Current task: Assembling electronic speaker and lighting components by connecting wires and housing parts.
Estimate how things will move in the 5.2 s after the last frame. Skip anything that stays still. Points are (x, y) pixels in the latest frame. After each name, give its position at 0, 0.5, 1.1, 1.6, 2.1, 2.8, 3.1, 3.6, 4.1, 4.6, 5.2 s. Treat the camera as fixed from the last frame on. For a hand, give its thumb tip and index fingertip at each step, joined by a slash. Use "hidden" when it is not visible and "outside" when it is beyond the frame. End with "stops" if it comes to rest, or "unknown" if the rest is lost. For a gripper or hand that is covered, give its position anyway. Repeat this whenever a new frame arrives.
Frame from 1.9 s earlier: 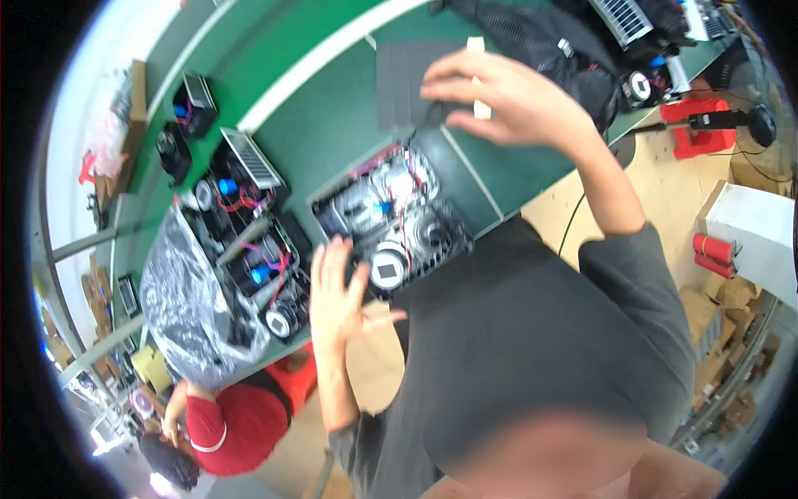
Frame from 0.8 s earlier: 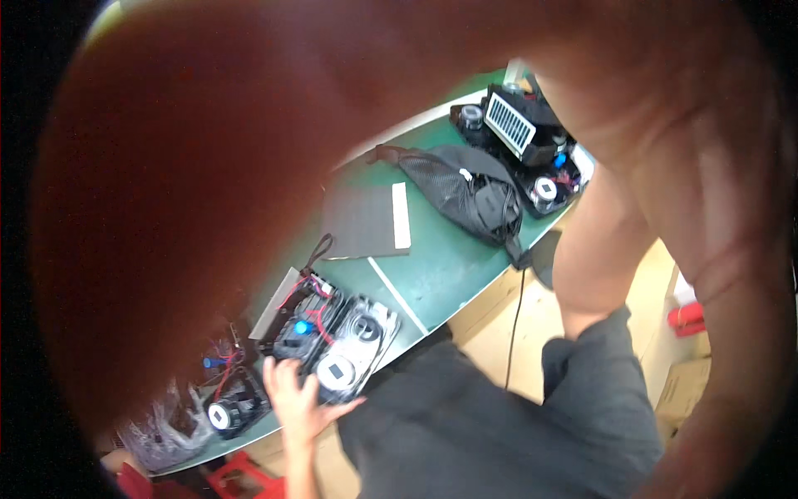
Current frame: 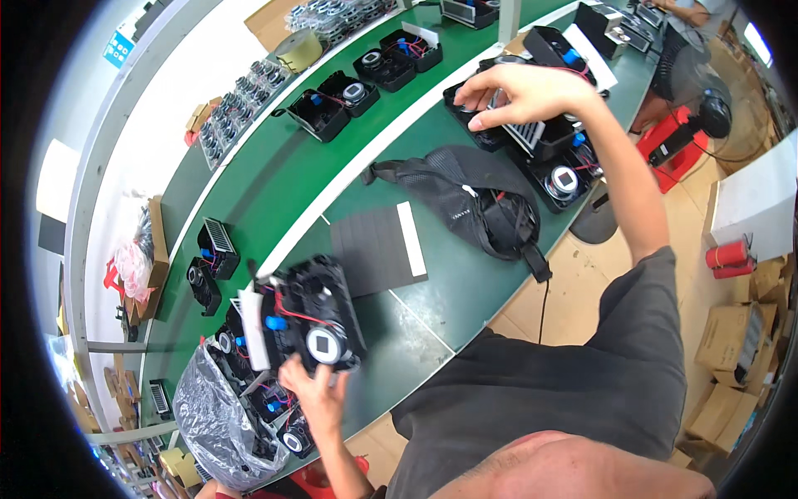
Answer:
open black speaker housing with solar panel: (303, 318) (262, 187) (260, 172) hidden hidden hidden hidden hidden hidden hidden hidden
open black speaker housing with solar panel: (399, 57) (400, 62) (413, 54) (343, 309) (349, 386) (345, 380) (345, 377) (347, 380) (349, 380) (350, 383) (356, 381)
left hand: (343, 376)/(324, 363) (296, 202)/(278, 201) (304, 182)/(275, 175) (406, 379)/(356, 355) (403, 412)/(343, 377) (348, 334)/(335, 325) (336, 338)/(333, 331) (348, 341)/(347, 327) (356, 336)/(352, 326) (357, 338)/(354, 327) (361, 332)/(359, 321)
right hand: (479, 123)/(465, 99) (412, 52)/(417, 46) (420, 37)/(425, 28) (372, 290)/(369, 276) (389, 344)/(363, 334) (363, 338)/(358, 328) (365, 323)/(362, 317) (367, 344)/(367, 323) (365, 352)/(349, 320) (370, 366)/(367, 324) (396, 361)/(380, 337)

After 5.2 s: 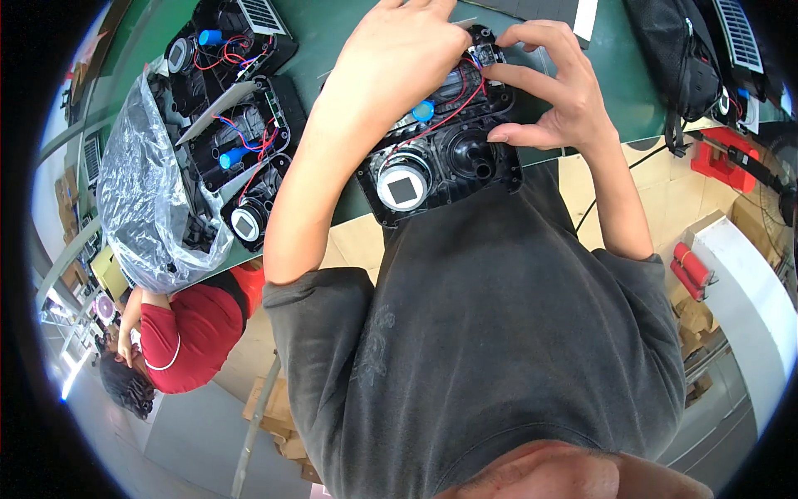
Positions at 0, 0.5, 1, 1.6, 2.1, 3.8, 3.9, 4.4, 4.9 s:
open black speaker housing with solar panel: (436, 130) (436, 130) (434, 129) (436, 131) (444, 128) (421, 121) stops
left hand: (448, 55)/(453, 37) (446, 59)/(456, 36) (442, 58)/(446, 41) (450, 61)/(453, 55) (446, 52)/(470, 30) (474, 103)/(456, 70) (472, 103)/(454, 79) (470, 107)/(463, 88) (466, 110)/(460, 90)
right hand: (490, 124)/(497, 74) (494, 145)/(490, 82) (498, 132)/(495, 81) (492, 122)/(498, 67) (479, 139)/(489, 78) (586, 54)/(593, 46) (586, 55)/(592, 48) (584, 64)/(587, 58) (592, 58)/(587, 44)

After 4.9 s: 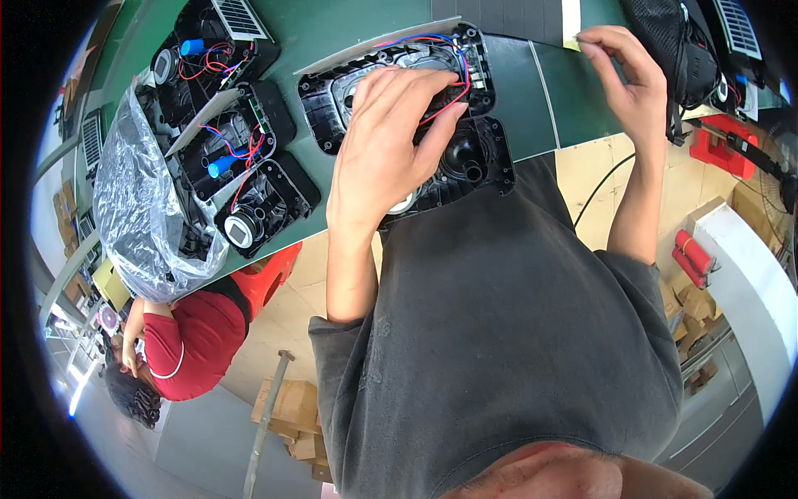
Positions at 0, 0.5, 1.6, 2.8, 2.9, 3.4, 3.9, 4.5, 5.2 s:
open black speaker housing with solar panel: (407, 121) (407, 122) (413, 127) (414, 123) (411, 124) (430, 107) (420, 119) (420, 119) (413, 125)
black wrist strap: hidden hidden hidden hidden hidden hidden (188, 174) (387, 88) (520, 51)
small black foam tape strip: (574, 44) (470, 96) (472, 97) (477, 102) (472, 101) hidden hidden hidden hidden
left hand: (454, 106)/(446, 86) (441, 93)/(440, 88) (458, 102)/(457, 91) (455, 102)/(458, 85) (458, 94)/(457, 62) (508, 106)/(470, 48) (186, 173)/(181, 173) (351, 122)/(335, 138) (459, 89)/(477, 66)
right hand: (584, 46)/(579, 32) (488, 115)/(475, 97) (465, 96)/(465, 77) (497, 104)/(494, 90) (495, 112)/(491, 84) (480, 130)/(489, 65) (494, 71)/(501, 30) (404, 123)/(367, 93) (513, 70)/(524, 77)

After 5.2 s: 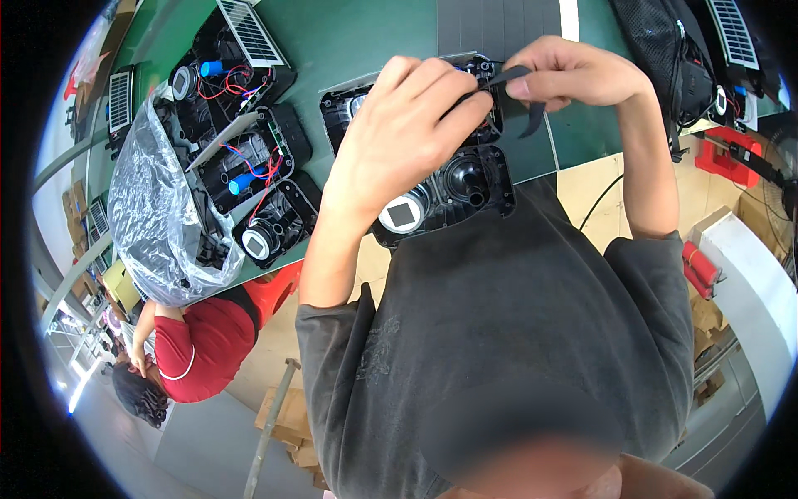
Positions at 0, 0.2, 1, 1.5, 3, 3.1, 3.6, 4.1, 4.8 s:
open black speaker housing with solar panel: (421, 150) (419, 150) (418, 148) (417, 147) (421, 145) (416, 150) (400, 136) (393, 119) hidden
open black speaker housing with solar panel: hidden hidden hidden hidden hidden hidden hidden outside (566, 77)
black wrist strap: (519, 82) (504, 46) (485, 61) (486, 58) (464, 34) (460, 44) (364, 19) (384, 18) hidden
left hand: (463, 119)/(479, 98) (464, 108)/(470, 85) (448, 104)/(458, 79) (446, 100)/(456, 74) (444, 252)/(395, 208) (437, 249)/(388, 213) (440, 219)/(408, 195) (409, 203)/(409, 186) outside
right hand: (512, 100)/(523, 105) (512, 108)/(488, 56) (499, 61)/(490, 50) (499, 60)/(496, 49) unknown

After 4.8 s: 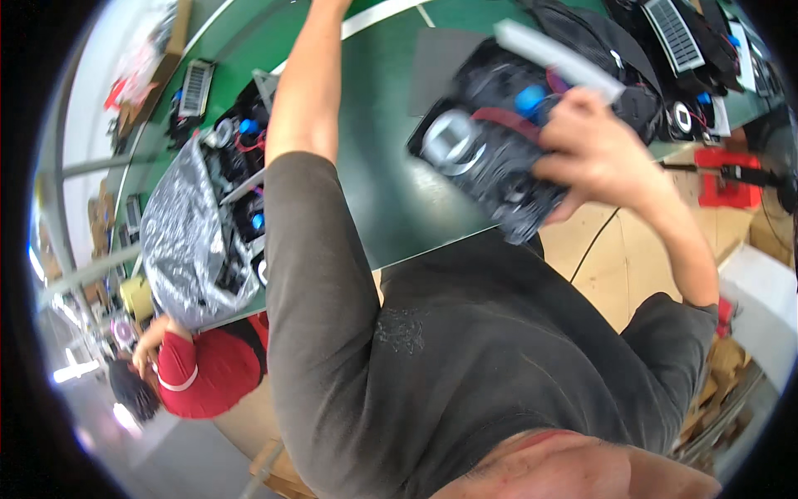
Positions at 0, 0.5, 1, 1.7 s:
open black speaker housing with solar panel: (511, 131) (406, 192) (402, 183) (406, 188)
left hand: outside (356, 30)/(342, 9) (445, 249)/(388, 185) (400, 136)/(388, 102)
right hand: (571, 213)/(559, 172) (489, 210)/(446, 193) (505, 124)/(493, 89) (433, 134)/(434, 124)

